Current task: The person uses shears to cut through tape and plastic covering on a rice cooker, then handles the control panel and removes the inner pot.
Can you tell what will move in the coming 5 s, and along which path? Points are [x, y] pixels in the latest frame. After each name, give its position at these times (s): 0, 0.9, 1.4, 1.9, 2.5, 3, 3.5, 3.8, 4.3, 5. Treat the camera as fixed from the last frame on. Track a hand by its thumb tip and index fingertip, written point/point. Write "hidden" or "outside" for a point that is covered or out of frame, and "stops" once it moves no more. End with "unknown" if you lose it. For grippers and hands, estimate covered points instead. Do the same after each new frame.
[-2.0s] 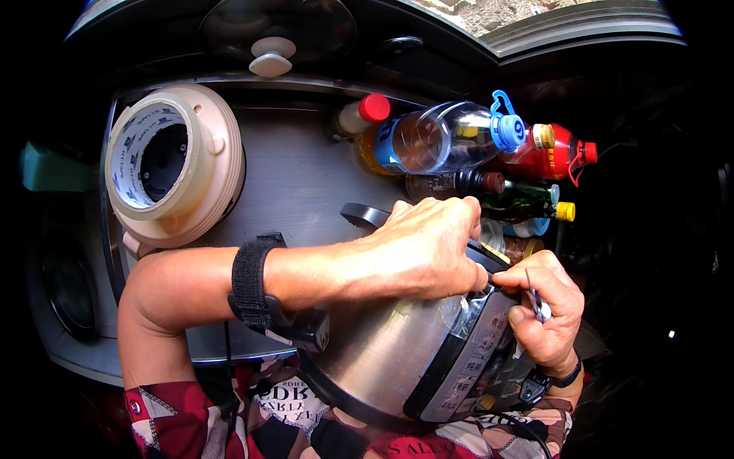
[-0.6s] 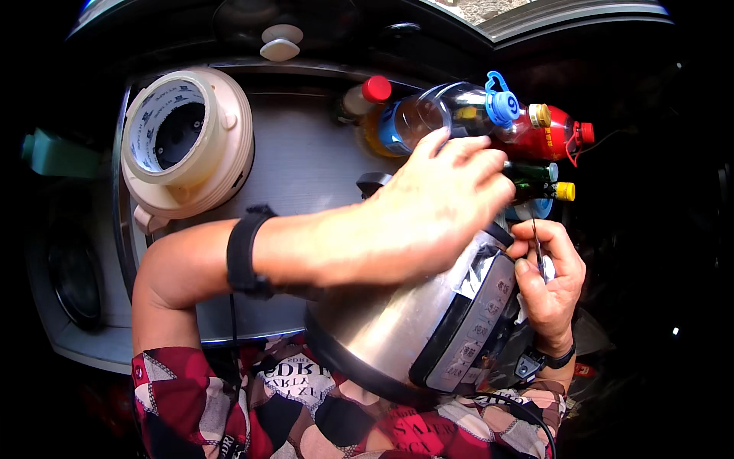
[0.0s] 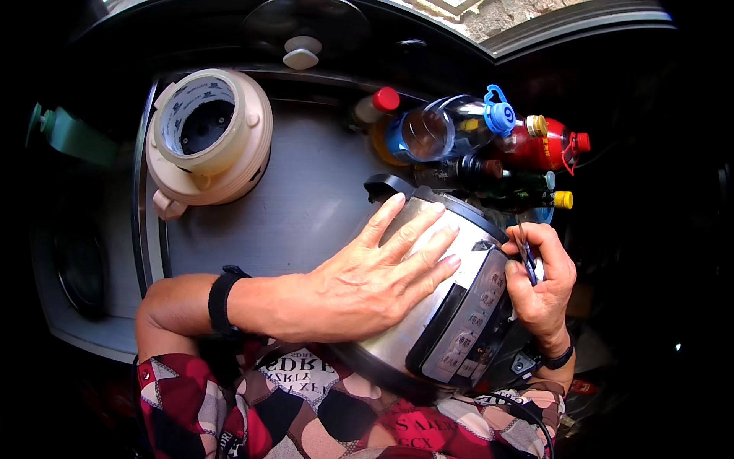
small blue-handled shears: [526, 255] [498, 214] [486, 201] [468, 210] [461, 205] [457, 210] [453, 211] [461, 208] [451, 215] [432, 215]
crumpled white tissue: [538, 271] hidden hidden [530, 201] hidden hidden hidden hidden hidden hidden
left hand: [407, 290]/[451, 258] [433, 232]/[420, 233] [432, 231]/[424, 236] [431, 236]/[423, 237] [430, 231]/[419, 232] [430, 231]/[421, 229] [431, 232]/[423, 229] [430, 229]/[423, 224] [429, 226]/[424, 222] [407, 218]/[403, 217]
right hand: [512, 264]/[518, 232] [510, 236]/[500, 204] [502, 226]/[488, 197] [482, 230]/[473, 206] [479, 225]/[468, 204] [477, 230]/[463, 204] [473, 235]/[457, 209] [481, 234]/[461, 206] [473, 236]/[452, 211] [450, 240]/[433, 216]

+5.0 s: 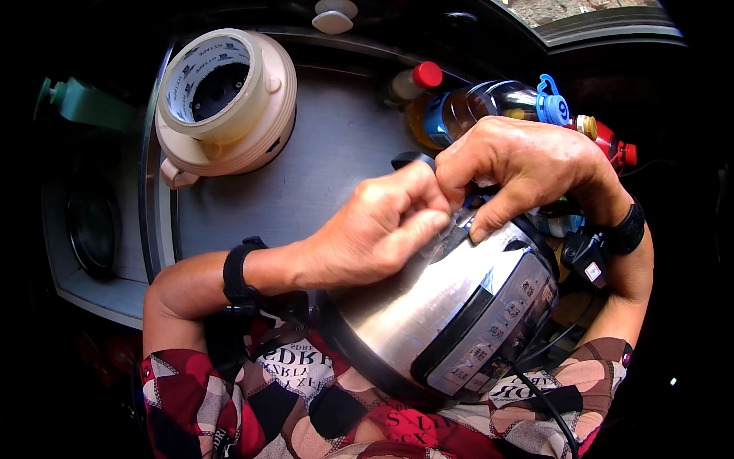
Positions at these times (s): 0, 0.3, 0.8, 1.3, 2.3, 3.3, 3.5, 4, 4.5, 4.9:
stainless steel rice cooker: [440, 298] [435, 291] [452, 290] [465, 295] [443, 296] [435, 291] [438, 290] stops
small blue-handled shears: [466, 216] [495, 178] [554, 197] [545, 205] [537, 202] [537, 192] [539, 190] [541, 197] [538, 196] [535, 195]
scrap of clear tape: [445, 220] [407, 190] hidden hidden hidden hidden hidden hidden hidden hidden
crumpled white tissue: hidden hidden [577, 229] [563, 238] [560, 234] [565, 224] stops
left hand: [438, 215]/[433, 214] [398, 191]/[394, 187] [480, 235]/[482, 171] [453, 222]/[481, 194] [409, 288]/[477, 267] [432, 277]/[489, 256] [430, 289]/[469, 255] [487, 235]/[479, 217] [492, 236]/[471, 215] [494, 224]/[467, 204]
right hand: [482, 248]/[467, 217] [511, 210]/[497, 172] [547, 211]/[560, 191] [538, 220]/[553, 200] [533, 214]/[540, 201] [536, 207]/[540, 191] [536, 208]/[541, 190] [533, 212]/[541, 191] [531, 217]/[540, 193] [529, 216]/[538, 193]

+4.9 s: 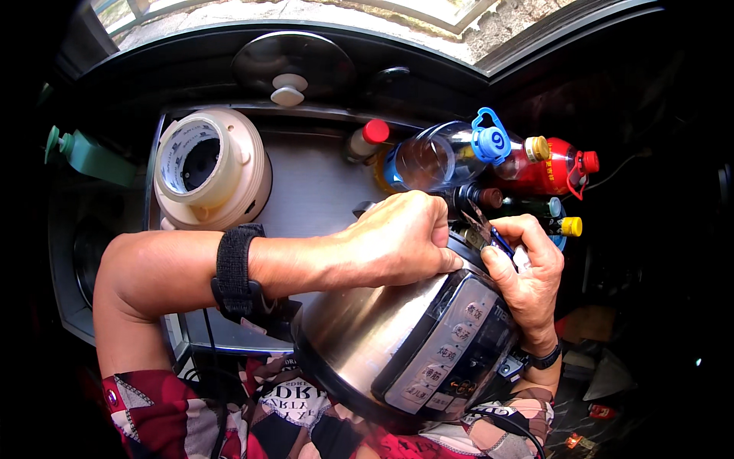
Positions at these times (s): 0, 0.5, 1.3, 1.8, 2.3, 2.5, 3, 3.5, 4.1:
stainless steel rice cooker: [408, 326] [411, 327] [424, 329] [432, 331] [458, 346] [460, 341] [467, 342] [461, 335] [416, 313]
small blue-handled shears: [491, 232] [496, 229] [496, 228] [500, 227] [533, 228] [540, 251] [540, 280] [543, 293] hidden
crumpled white tissue: [521, 257] [524, 254] [525, 255] [526, 254] [533, 279] [536, 289] [540, 309] [544, 319] [458, 362]
left hand: [453, 263]/[428, 248] [466, 255]/[423, 247] [418, 269]/[465, 266] [405, 276]/[472, 268] [454, 339]/[482, 274] [436, 320]/[470, 265] [435, 339]/[449, 257] [428, 335]/[442, 256] [382, 239]/[370, 237]
right hand: [485, 253]/[494, 230] [489, 248]/[498, 227] [489, 247]/[500, 226] [492, 245]/[503, 224] [523, 234]/[544, 222] [525, 254]/[554, 245] [530, 285]/[558, 274] [528, 297]/[556, 286] [485, 327]/[480, 315]

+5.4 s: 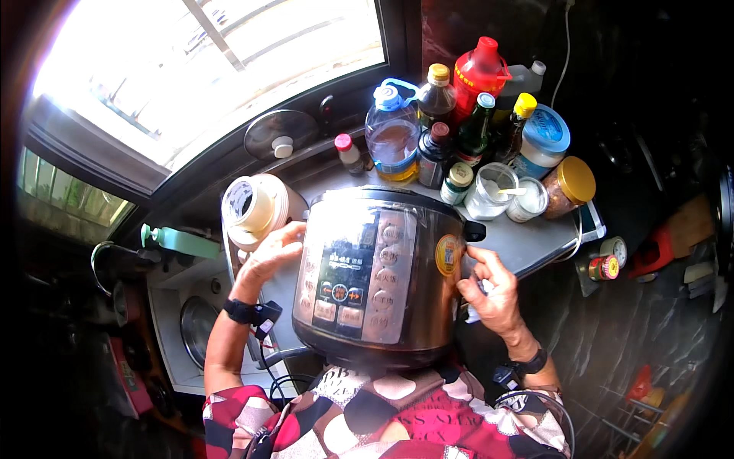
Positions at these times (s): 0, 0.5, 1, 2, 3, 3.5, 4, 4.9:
stainless steel rice cooker: [378, 275] [381, 280] [380, 283] [372, 283] [373, 276] [369, 282] [364, 281] [371, 280]
small blue-handled shears: hidden [404, 187] [416, 194] [401, 191] [420, 184] [412, 217] [403, 209] [376, 203]
crumpled white tissue: [474, 308] [474, 273] [472, 229] hidden [462, 223] hidden hidden hidden
left hand: [302, 245]/[312, 228] [356, 223]/[346, 170] [355, 232]/[347, 188] [344, 227]/[338, 188] [323, 211]/[328, 178] [334, 217]/[332, 196] [330, 223]/[335, 200] [343, 222]/[348, 198]
right hand: [462, 280]/[471, 250] [397, 223]/[415, 182] [419, 223]/[405, 188] [392, 233]/[405, 188] [414, 207]/[412, 187] [418, 222]/[402, 199] [400, 217]/[390, 192] [387, 210]/[365, 191]

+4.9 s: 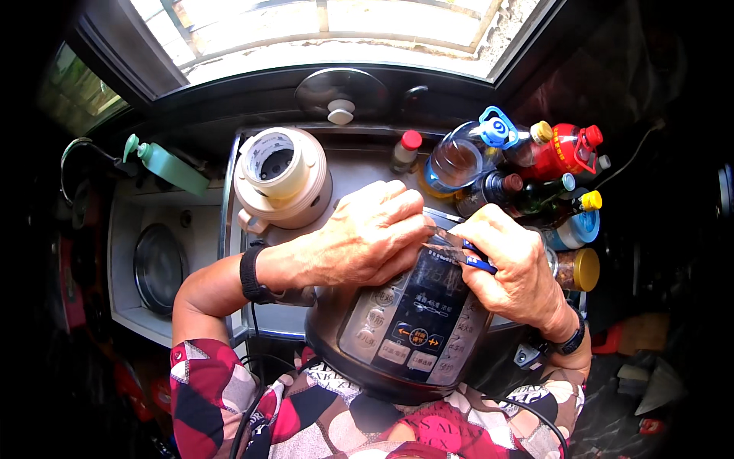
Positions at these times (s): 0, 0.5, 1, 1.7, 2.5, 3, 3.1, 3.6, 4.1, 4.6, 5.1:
stainless steel rice cooker: [404, 308] [408, 299] [411, 301] [415, 283] stops
small blue-handled shears: [463, 251] [500, 267] [521, 283] [536, 302] [483, 316] [512, 321] [516, 322] [538, 347] [464, 363] [397, 309] [305, 283]
scrap of clear tape: hidden hidden hidden hidden hidden hidden hidden hidden hidden [315, 321] [255, 352]
crumpled white tissue: hidden hidden hidden [512, 345] [461, 355] [480, 351] [482, 354] [498, 366] [441, 376] [403, 334] [334, 306]
left hand: [410, 247]/[431, 228] [413, 236]/[432, 224] [400, 237]/[413, 199] [307, 208]/[313, 198] [321, 242]/[329, 242] [291, 238]/[304, 231] [294, 245]/[312, 236] [314, 275]/[330, 255] [313, 312]/[326, 307] [311, 319]/[315, 314] [249, 350]/[255, 354]
right hand: [469, 261]/[459, 234] [501, 279]/[496, 249] [507, 281]/[509, 254] [527, 314]/[524, 298] [475, 328]/[476, 312] [502, 328]/[500, 320] [505, 330]/[502, 322] [528, 349]/[529, 337] [454, 377]/[461, 350] [398, 319]/[395, 307] [306, 291]/[312, 286]

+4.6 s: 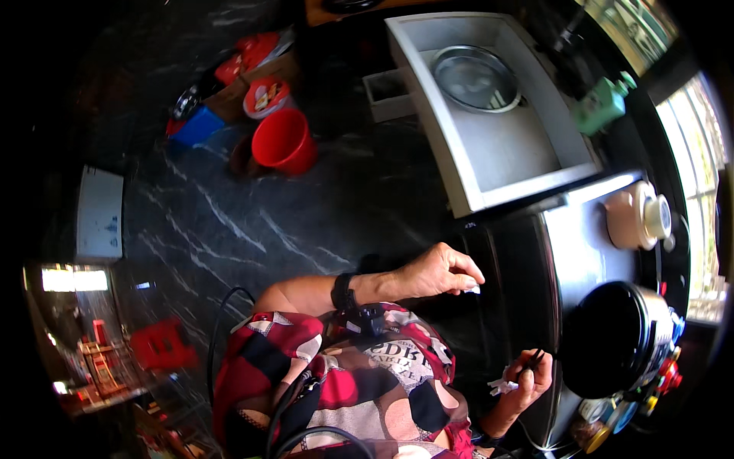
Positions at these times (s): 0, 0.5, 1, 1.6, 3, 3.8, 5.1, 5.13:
stainless steel rice cooker: [617, 340] [617, 340] [617, 340] [617, 340] [617, 340] [617, 340] [621, 360] [620, 360]
small blue-handled shears: [533, 361] [516, 258] [396, 161] [344, 127] [370, 403] outside hidden hidden
scrap of clear tape: [473, 289] [351, 222] [270, 176] [312, 93] hidden hidden hidden hidden
crumpled white tissue: [503, 383] [510, 301] [409, 195] hidden [317, 411] outside [607, 419] [607, 419]
left hand: [476, 284]/[480, 285] [349, 212]/[347, 222] [268, 171]/[266, 174] [314, 98]/[311, 97] [393, 391]/[388, 390] [540, 447]/[534, 446] [659, 316]/[644, 321] [656, 317]/[641, 322]
right hand: [528, 369]/[527, 358] [513, 264]/[508, 267] [395, 169]/[392, 169] [337, 127]/[340, 137] [385, 409]/[374, 390] outside [625, 410]/[617, 403] [627, 409]/[618, 402]

